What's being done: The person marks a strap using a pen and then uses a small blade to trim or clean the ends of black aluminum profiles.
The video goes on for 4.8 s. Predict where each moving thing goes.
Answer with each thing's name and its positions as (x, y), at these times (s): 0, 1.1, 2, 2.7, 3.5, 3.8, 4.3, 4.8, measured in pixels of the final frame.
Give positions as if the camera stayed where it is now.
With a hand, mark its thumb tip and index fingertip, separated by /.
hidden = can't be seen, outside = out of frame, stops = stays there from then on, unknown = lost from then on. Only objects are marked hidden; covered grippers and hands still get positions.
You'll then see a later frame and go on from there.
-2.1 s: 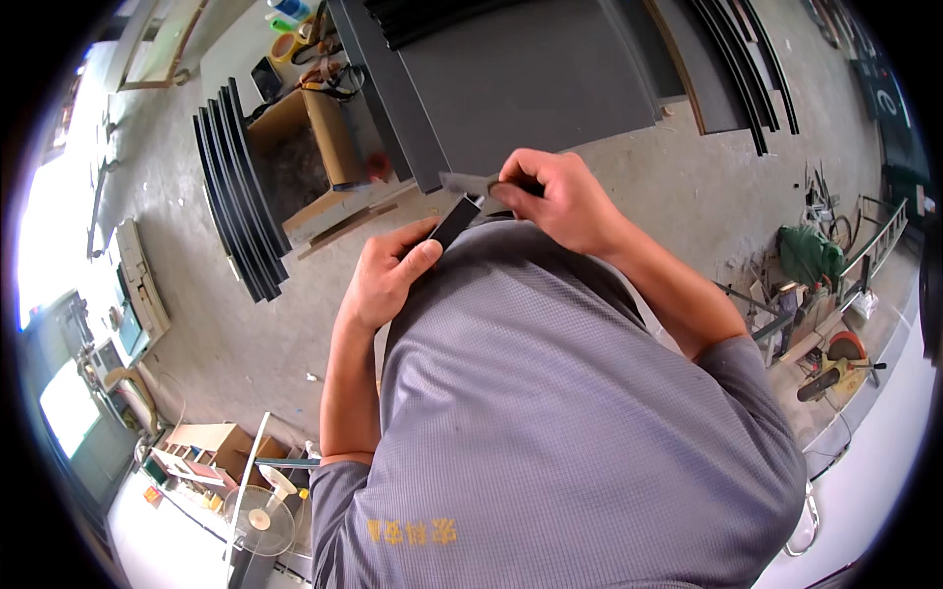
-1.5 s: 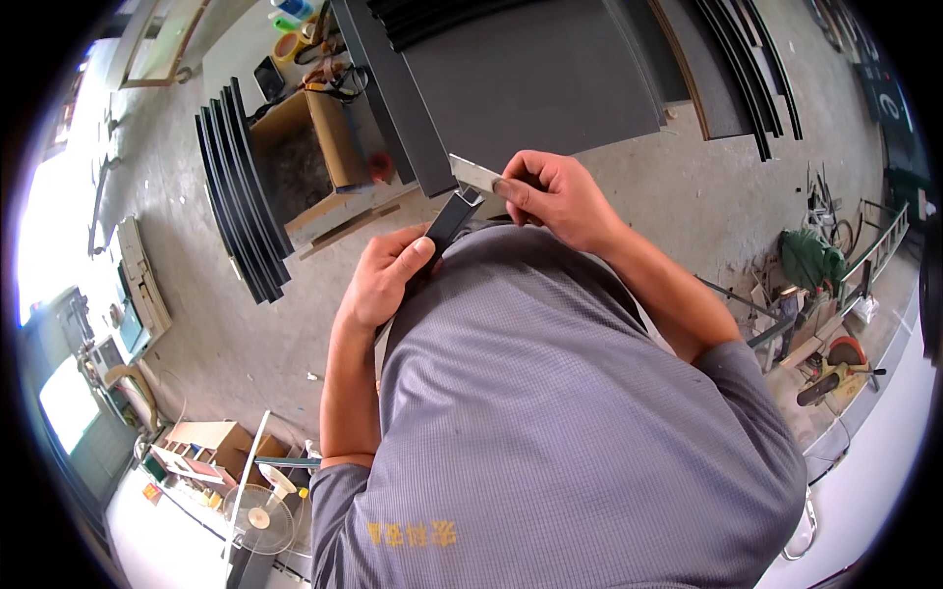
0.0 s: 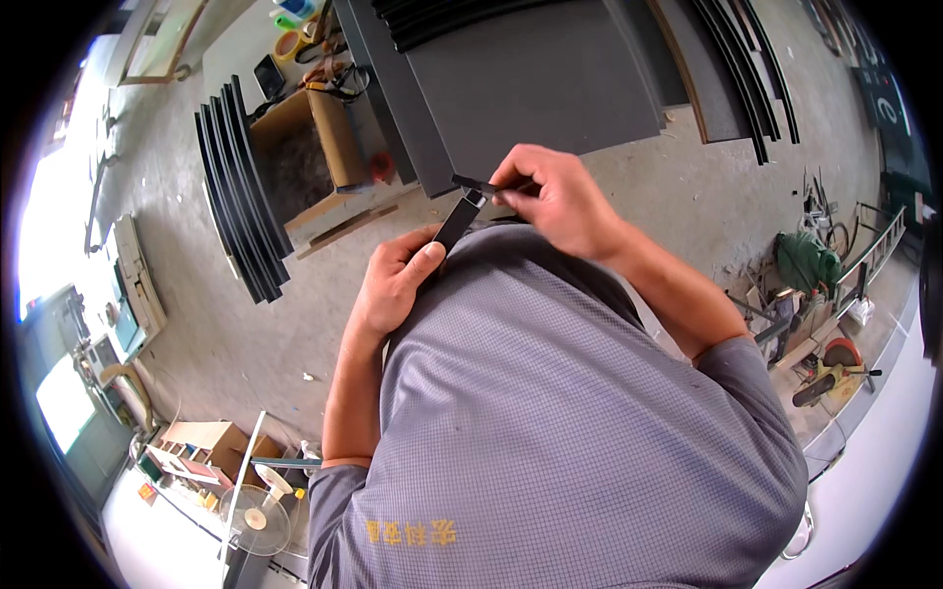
black aluminum profile: (452, 227) (226, 303) (330, 260) (463, 231) stops
small blade with long dark handle: (508, 191) (530, 183) (507, 196) (567, 185) (546, 182) (538, 204) (570, 179) (552, 176)
left hand: (443, 246)/(449, 237) (152, 348)/(170, 272) (455, 217)/(431, 164) (481, 252)/(461, 194) stops
right hand: (503, 195)/(503, 192) (522, 188)/(516, 180) (504, 186)/(501, 180) (547, 186)/(542, 177) (530, 187)/(524, 178) (530, 192)/(523, 179) (547, 178)/(534, 167) (527, 183)/(519, 175)

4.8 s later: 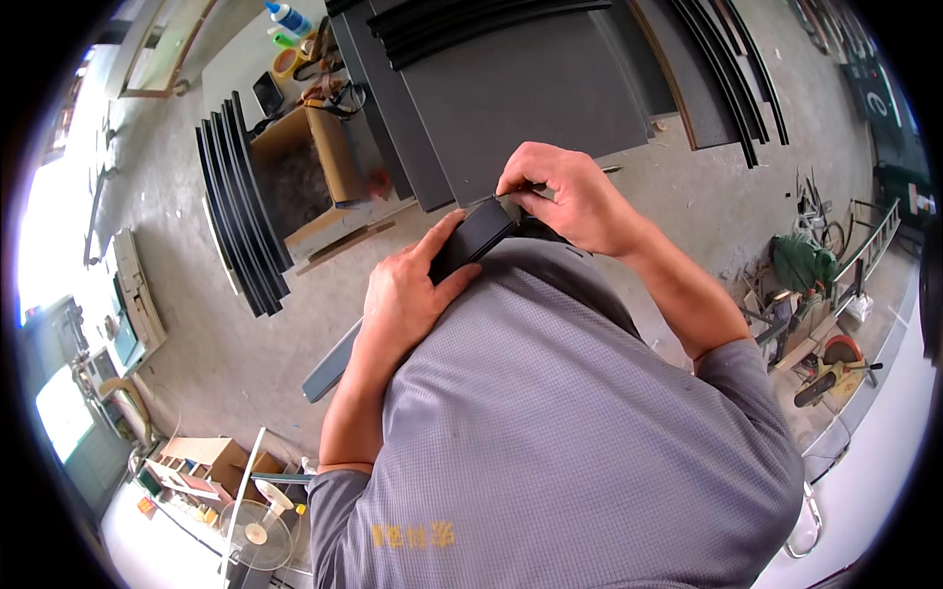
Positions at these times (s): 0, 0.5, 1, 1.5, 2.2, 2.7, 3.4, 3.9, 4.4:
black aluminum profile: (461, 246) (455, 234) (459, 231) (460, 230) (463, 232) (442, 234) (457, 252) (454, 255) (437, 291)
small blade with long dark handle: (542, 187) (556, 203) (538, 204) (564, 199) (545, 188) (527, 184) (525, 196) (514, 221) (533, 218)
left hand: (475, 270)/(457, 213) (463, 258)/(444, 209) (449, 242)/(446, 241) (449, 242)/(444, 250) (452, 251)/(444, 240) (439, 251)/(424, 238) (457, 264)/(434, 264) (444, 258)/(434, 251) (443, 249)/(449, 290)
right hand: (518, 195)/(510, 187) (538, 212)/(531, 204) (515, 202)/(515, 194) (518, 197)/(524, 196) (518, 186)/(520, 177) (502, 187)/(504, 181) (499, 211)/(505, 207) (494, 214)/(499, 210) (504, 213)/(508, 210)

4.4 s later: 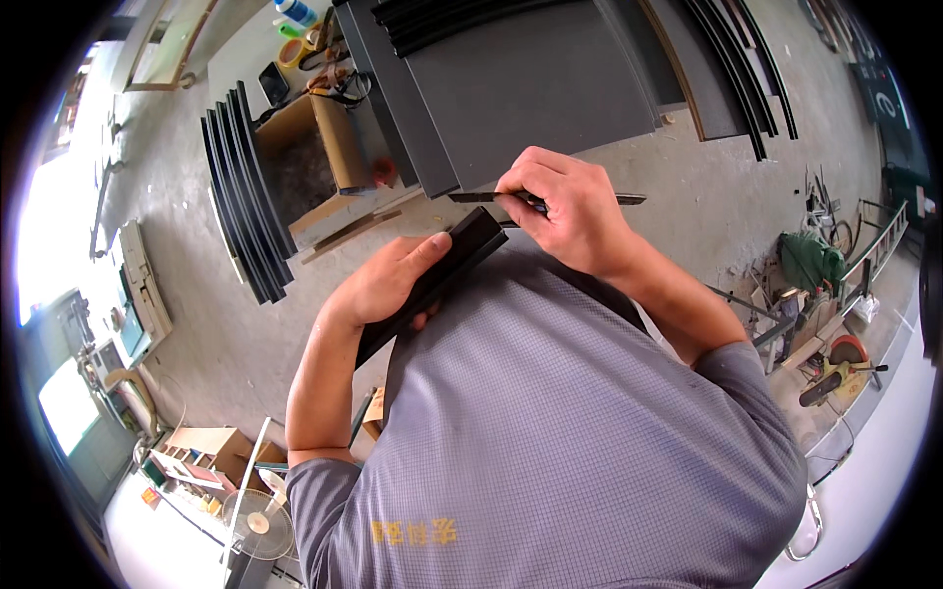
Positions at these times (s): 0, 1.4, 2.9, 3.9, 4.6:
black aluminum profile: (439, 275) (436, 281) (451, 274) (470, 271) (469, 268)
small blade with long dark handle: (536, 200) (553, 184) (559, 192) (604, 211) (575, 231)
left hand: (445, 232)/(451, 275) (428, 237)/(445, 285) (445, 243)/(451, 278) (465, 277)/(442, 283) (464, 277)/(439, 290)
right hand: (508, 196)/(511, 192) (526, 215)/(489, 207) (539, 216)/(503, 205) (573, 247)/(550, 251) (556, 265)/(529, 259)

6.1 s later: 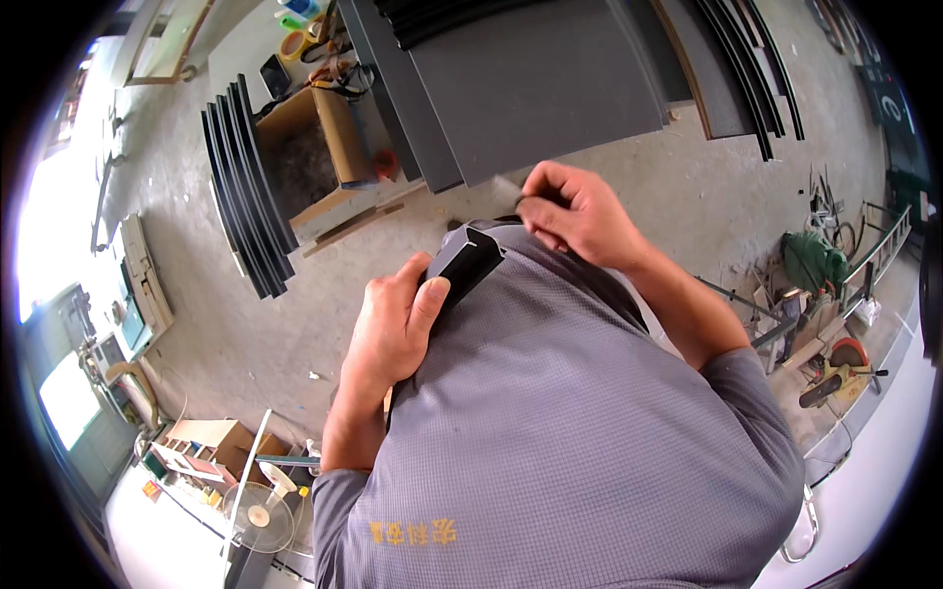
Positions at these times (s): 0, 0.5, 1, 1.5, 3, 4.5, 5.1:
black aluminum profile: (457, 268) (450, 266) (429, 284) (431, 283) (441, 273) (458, 244) (440, 229)
small blade with long dark handle: (536, 200) (528, 201) (515, 184) (525, 191) (534, 190) (544, 198) (527, 199)
left hand: (443, 275)/(431, 276) (431, 267)/(427, 266) (422, 242)/(442, 297) (429, 244)/(448, 295) (441, 230)/(450, 277) (458, 253)/(433, 257) (455, 239)/(437, 200)
right hand: (518, 217)/(523, 221) (505, 210)/(518, 212) (490, 201)/(497, 199) (495, 215)/(506, 207) (498, 200)/(505, 187) (511, 200)/(519, 195) (497, 202)/(505, 191)

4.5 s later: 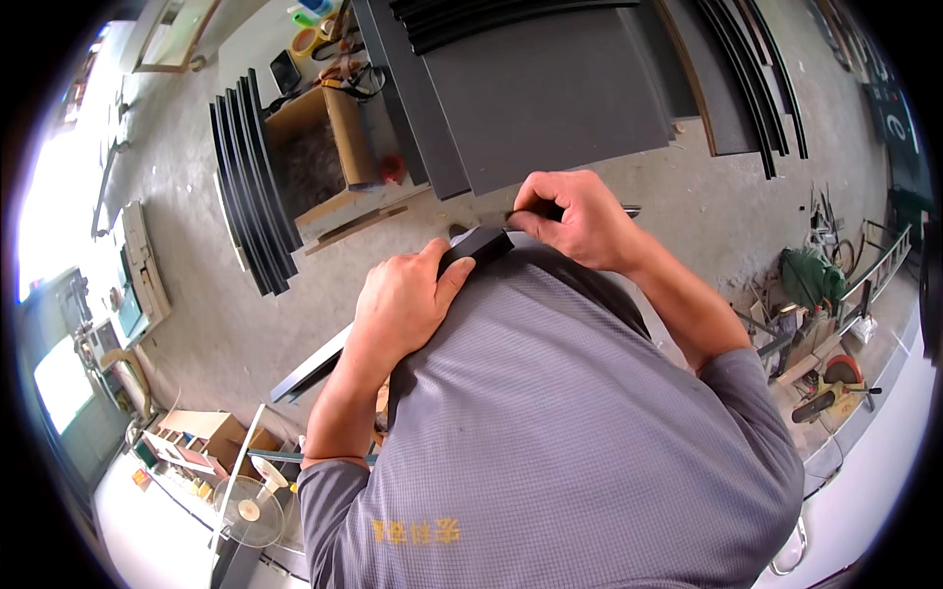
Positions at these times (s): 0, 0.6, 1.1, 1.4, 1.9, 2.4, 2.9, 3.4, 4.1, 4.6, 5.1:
black aluminum profile: (464, 253) (448, 238) (450, 243) (461, 241) (472, 252) (472, 250) (475, 253) (474, 255) (472, 255) (469, 246) (467, 242)
small blade with long dark handle: (551, 212) (536, 214) (535, 216) (546, 182) (536, 206) (534, 204) (540, 196) (542, 195) (539, 220) (529, 214) (540, 195)
left hand: (465, 262)/(439, 264) (463, 249)/(446, 209) (464, 253)/(451, 217) (475, 259)/(450, 216) (483, 272)/(463, 227) (485, 275)/(467, 230) (485, 276)/(468, 232) (485, 279)/(471, 233) (479, 276)/(465, 231) (478, 271)/(458, 227) (475, 265)/(455, 224)
right hand: (518, 212)/(527, 207) (506, 216)/(514, 206) (509, 204)/(516, 195) (535, 177)/(541, 180) (522, 201)/(533, 208) (523, 204)/(537, 210) (522, 204)/(536, 206) (523, 207)/(537, 205) (520, 210)/(533, 215) (512, 207)/(524, 214) (523, 193)/(530, 200)

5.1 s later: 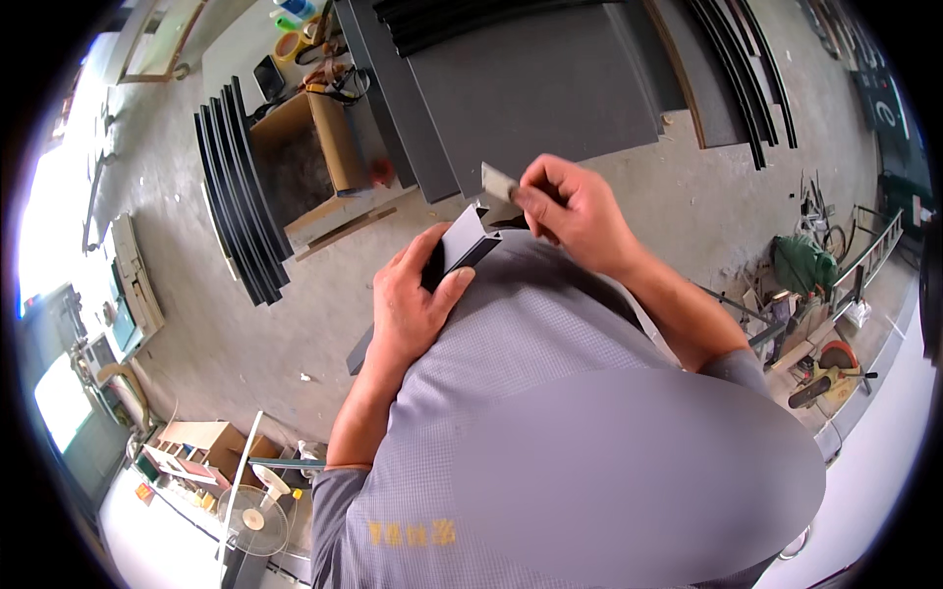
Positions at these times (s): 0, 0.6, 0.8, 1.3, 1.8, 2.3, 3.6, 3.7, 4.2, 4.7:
black aluminum profile: (458, 246) (469, 254) (471, 265) (458, 244) (238, 305) (330, 275) (486, 50) stops
small blade with long dark handle: (530, 197) (517, 202) (529, 215) (557, 232) (548, 200) (551, 237) (668, 187) (663, 203) (648, 244) (637, 210)
left hand: (468, 270)/(445, 229) (476, 277)/(460, 238) (480, 284)/(464, 246) (463, 267)/(447, 236) (105, 438)/(107, 401) (158, 342)/(165, 329) (294, 147)/(287, 152) (258, 179)/(239, 181) (253, 211)/(236, 206) (276, 194)/(263, 198)
right hand: (513, 196)/(520, 202) (504, 225)/(508, 219) (519, 237)/(511, 224) (529, 270)/(493, 232) (547, 223)/(534, 171) (498, 276)/(475, 212) (674, 160)/(666, 157) (669, 174)/(661, 173) (654, 224)/(647, 224) (639, 183)/(631, 182)

